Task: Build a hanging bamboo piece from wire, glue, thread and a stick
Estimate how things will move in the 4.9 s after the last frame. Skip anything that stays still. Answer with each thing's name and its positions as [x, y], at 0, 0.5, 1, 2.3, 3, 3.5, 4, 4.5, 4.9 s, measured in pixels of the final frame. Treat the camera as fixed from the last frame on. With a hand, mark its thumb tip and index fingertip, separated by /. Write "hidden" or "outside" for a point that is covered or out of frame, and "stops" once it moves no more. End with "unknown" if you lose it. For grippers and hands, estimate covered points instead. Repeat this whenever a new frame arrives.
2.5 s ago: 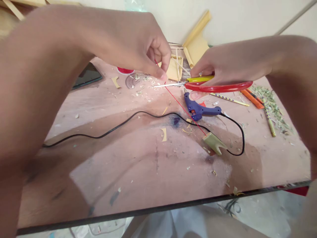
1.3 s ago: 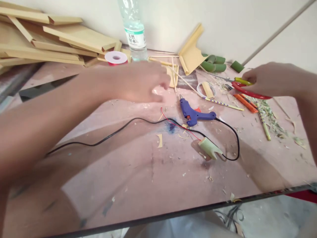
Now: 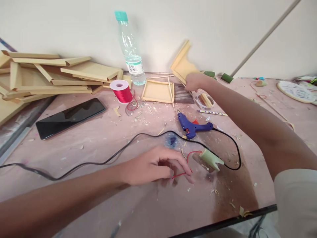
length of red thread: [187, 162] [188, 160] [187, 158] [183, 143] [168, 127] [185, 140] [186, 142] [188, 143] [184, 143]
thin wooden stick: [171, 91] [169, 94] hidden [222, 122] [169, 150] [187, 117] [174, 93] [156, 103] [156, 103]
tan cardboard piece with cut corner: [184, 65] [159, 63] [193, 89] stops
left hand: [180, 179]/[190, 180] [189, 181]/[186, 184] [191, 174]/[178, 180] [174, 128]/[175, 140] [175, 127]/[177, 137] [172, 128]/[172, 138] [176, 138]/[174, 151] [176, 140]/[172, 156] [177, 141]/[170, 157]
right hand: [180, 89]/[185, 87] [158, 75]/[160, 72] [161, 73]/[166, 72] [222, 125]/[210, 135] [171, 175]/[171, 173] [189, 122]/[174, 123] [188, 88]/[177, 94] [169, 77]/[168, 72] [159, 80]/[160, 74]

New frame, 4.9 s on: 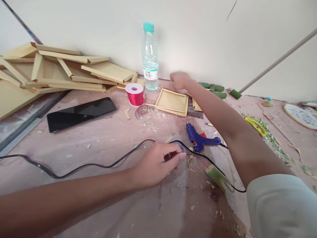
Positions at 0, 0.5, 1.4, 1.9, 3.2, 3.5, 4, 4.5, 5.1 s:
length of red thread: [191, 155] [193, 155] [177, 136] [181, 141] [189, 156] [198, 169] [194, 159] [180, 140] [182, 143]
thin wooden stick: [171, 81] [174, 94] [195, 163] [181, 176] [191, 144] [191, 144] [191, 143] [186, 137] [182, 146]
left hand: [186, 154]/[177, 169] [185, 154]/[177, 170] [181, 136]/[183, 148] [191, 142]/[194, 147] [186, 141]/[176, 162] [189, 150]/[181, 168] [184, 141]/[185, 153] [181, 136]/[181, 147] [180, 140]/[178, 153]

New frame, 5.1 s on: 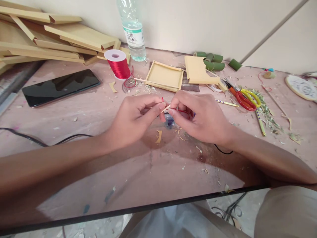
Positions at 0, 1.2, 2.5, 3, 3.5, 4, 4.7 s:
length of red thread: [168, 109] [167, 109] [165, 102] [167, 108] [167, 111] [169, 107] [170, 108]
thin wooden stick: [166, 109] hidden [138, 130] [128, 141] [125, 145] [122, 149] [124, 148]
left hand: [166, 105]/[164, 120] [165, 113]/[164, 120] [169, 108]/[164, 108] [167, 113]/[166, 113] [167, 115]/[165, 118] [168, 116]/[165, 119] [171, 114]/[166, 117]
right hand: [172, 111]/[175, 114] [169, 111]/[171, 112] [172, 108]/[174, 110] [172, 111]/[168, 114] [165, 114]/[168, 115] [169, 110]/[165, 112] [171, 107]/[175, 110]

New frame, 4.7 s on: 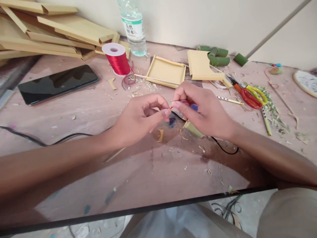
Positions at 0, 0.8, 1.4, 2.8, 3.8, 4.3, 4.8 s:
length of red thread: [173, 106] [168, 112] [168, 113] [170, 107] [166, 113] [166, 115] [168, 111]
thin wooden stick: [125, 148] [122, 152] [125, 152] [141, 144] [142, 148] [141, 152] [185, 145]
left hand: [174, 113]/[168, 116] [176, 121]/[175, 123] [173, 119]/[173, 124] [172, 115]/[168, 121] [169, 119]/[166, 125] [171, 124]/[165, 125] [170, 120]/[165, 120]
right hand: [174, 105]/[178, 109] [173, 110]/[168, 115] [176, 112]/[167, 115] [177, 113]/[176, 117] [170, 121]/[171, 124] [168, 123]/[171, 126] [169, 119]/[171, 123]

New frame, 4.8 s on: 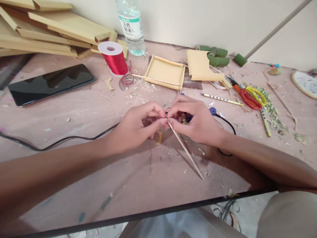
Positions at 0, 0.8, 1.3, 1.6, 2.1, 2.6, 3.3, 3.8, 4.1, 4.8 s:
thin wooden stick: [184, 148] [181, 156] [186, 159] [189, 154] [188, 148] [177, 150] [150, 151] [148, 152] [150, 151] [149, 148]
left hand: [169, 122]/[164, 122] [170, 125]/[166, 124] [167, 118]/[163, 120] [168, 121]/[165, 124] [172, 120]/[166, 122] [164, 117]/[162, 117] [163, 117]/[165, 120] [160, 119]/[162, 122] [159, 117]/[161, 121] [152, 114]/[150, 116]
right hand: [168, 121]/[170, 125] [170, 122]/[171, 125] [168, 123]/[168, 120] [171, 121]/[169, 121] [170, 120]/[170, 124] [168, 118]/[165, 123] [172, 119]/[167, 123] [172, 120]/[169, 123] [172, 119]/[171, 117] [178, 118]/[182, 124]

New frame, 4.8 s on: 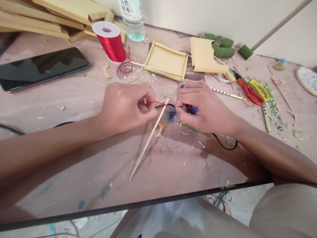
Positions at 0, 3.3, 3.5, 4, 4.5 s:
length of red thread: [165, 105] [173, 118] [174, 118] [174, 106] [180, 110]
thin wooden stick: [149, 139] [142, 138] [142, 138] [141, 122] [169, 115]
left hand: [152, 105]/[151, 107] [144, 104]/[139, 97] [172, 125]/[168, 120] [176, 115]/[171, 123] [177, 118]/[173, 124]
right hand: [179, 110]/[183, 116] [175, 121]/[180, 122] [178, 119]/[180, 123] [189, 106]/[189, 111] [183, 110]/[181, 110]

